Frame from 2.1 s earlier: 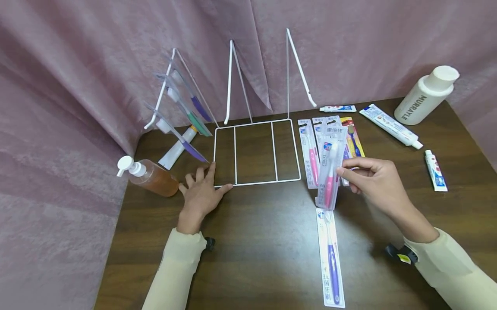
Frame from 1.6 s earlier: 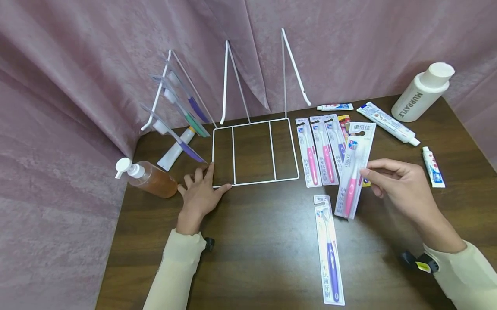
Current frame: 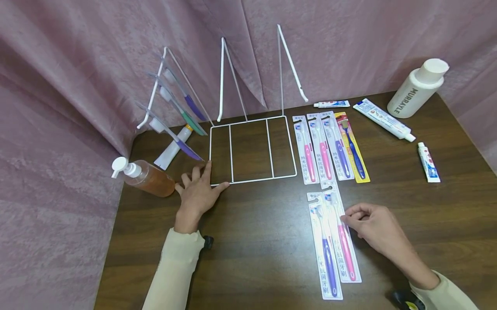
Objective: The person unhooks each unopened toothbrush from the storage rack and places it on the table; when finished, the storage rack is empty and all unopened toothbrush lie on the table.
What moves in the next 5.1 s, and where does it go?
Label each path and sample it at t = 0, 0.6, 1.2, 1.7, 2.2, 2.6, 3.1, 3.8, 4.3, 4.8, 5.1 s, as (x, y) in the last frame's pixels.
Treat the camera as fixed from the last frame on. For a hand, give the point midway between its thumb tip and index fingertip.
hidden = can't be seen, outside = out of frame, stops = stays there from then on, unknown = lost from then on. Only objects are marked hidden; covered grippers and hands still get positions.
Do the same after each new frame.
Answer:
packaged purple toothbrush: (174, 138) (174, 138) (174, 138) (174, 138) (174, 138) (175, 134) (173, 133) (195, 131) (238, 140) (286, 152) (317, 155)
right hand: (341, 218) (341, 218) (338, 212) (295, 179) (216, 146) (178, 138) (175, 136) (196, 135) (236, 141) (286, 153) (317, 154)

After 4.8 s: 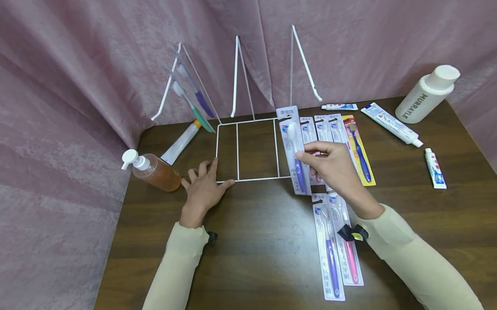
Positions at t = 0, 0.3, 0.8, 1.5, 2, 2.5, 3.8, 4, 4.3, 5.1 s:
packaged purple toothbrush: (294, 152) (325, 156) (355, 185) (363, 225) (365, 228) (366, 232) (366, 238) stops
right hand: (294, 153) (325, 155) (352, 179) (358, 210) (360, 216) (363, 219) (358, 212) (339, 194) (301, 166) (213, 116)

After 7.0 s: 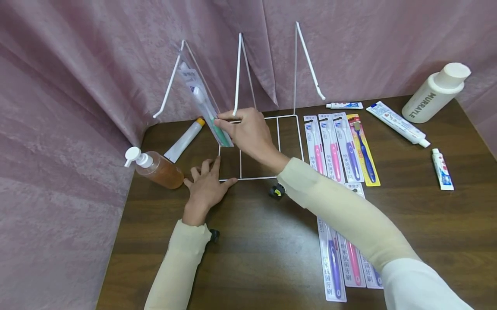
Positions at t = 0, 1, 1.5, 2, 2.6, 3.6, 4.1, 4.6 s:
packaged green toothbrush: (207, 109) (267, 137) (320, 146) (354, 161) (387, 201) (396, 236) stops
right hand: (213, 119) (270, 144) (319, 151) (351, 166) (379, 200) (384, 230) (388, 230) (390, 231)

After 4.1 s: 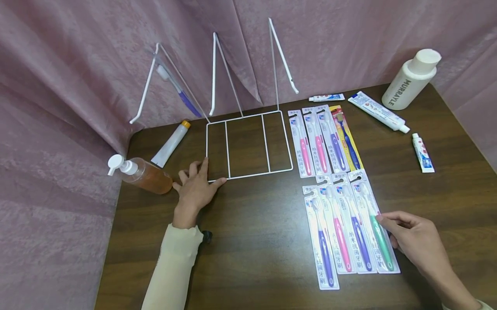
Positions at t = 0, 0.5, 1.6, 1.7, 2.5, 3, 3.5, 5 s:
packaged green toothbrush: (374, 221) (373, 221) (368, 235) stops
packaged purple toothbrush: (176, 88) (176, 88) (176, 88) (176, 88) (176, 88) (176, 88) (176, 88) (188, 90)
right hand: (375, 217) (377, 217) (377, 214) (376, 210) (291, 161) (226, 126) (193, 99) (187, 93)

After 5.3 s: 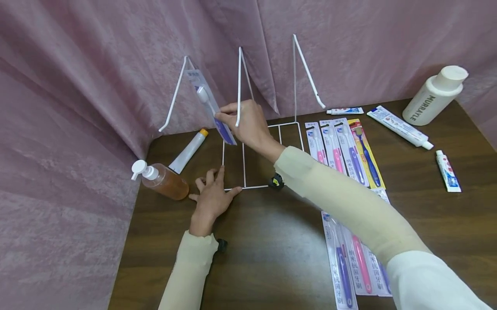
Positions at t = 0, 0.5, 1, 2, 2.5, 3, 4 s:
packaged purple toothbrush: (213, 109) (233, 129) (261, 144) (344, 157) (391, 178) (417, 201) (415, 233)
right hand: (214, 114) (233, 134) (260, 146) (344, 158) (389, 179) (414, 199) (412, 226)

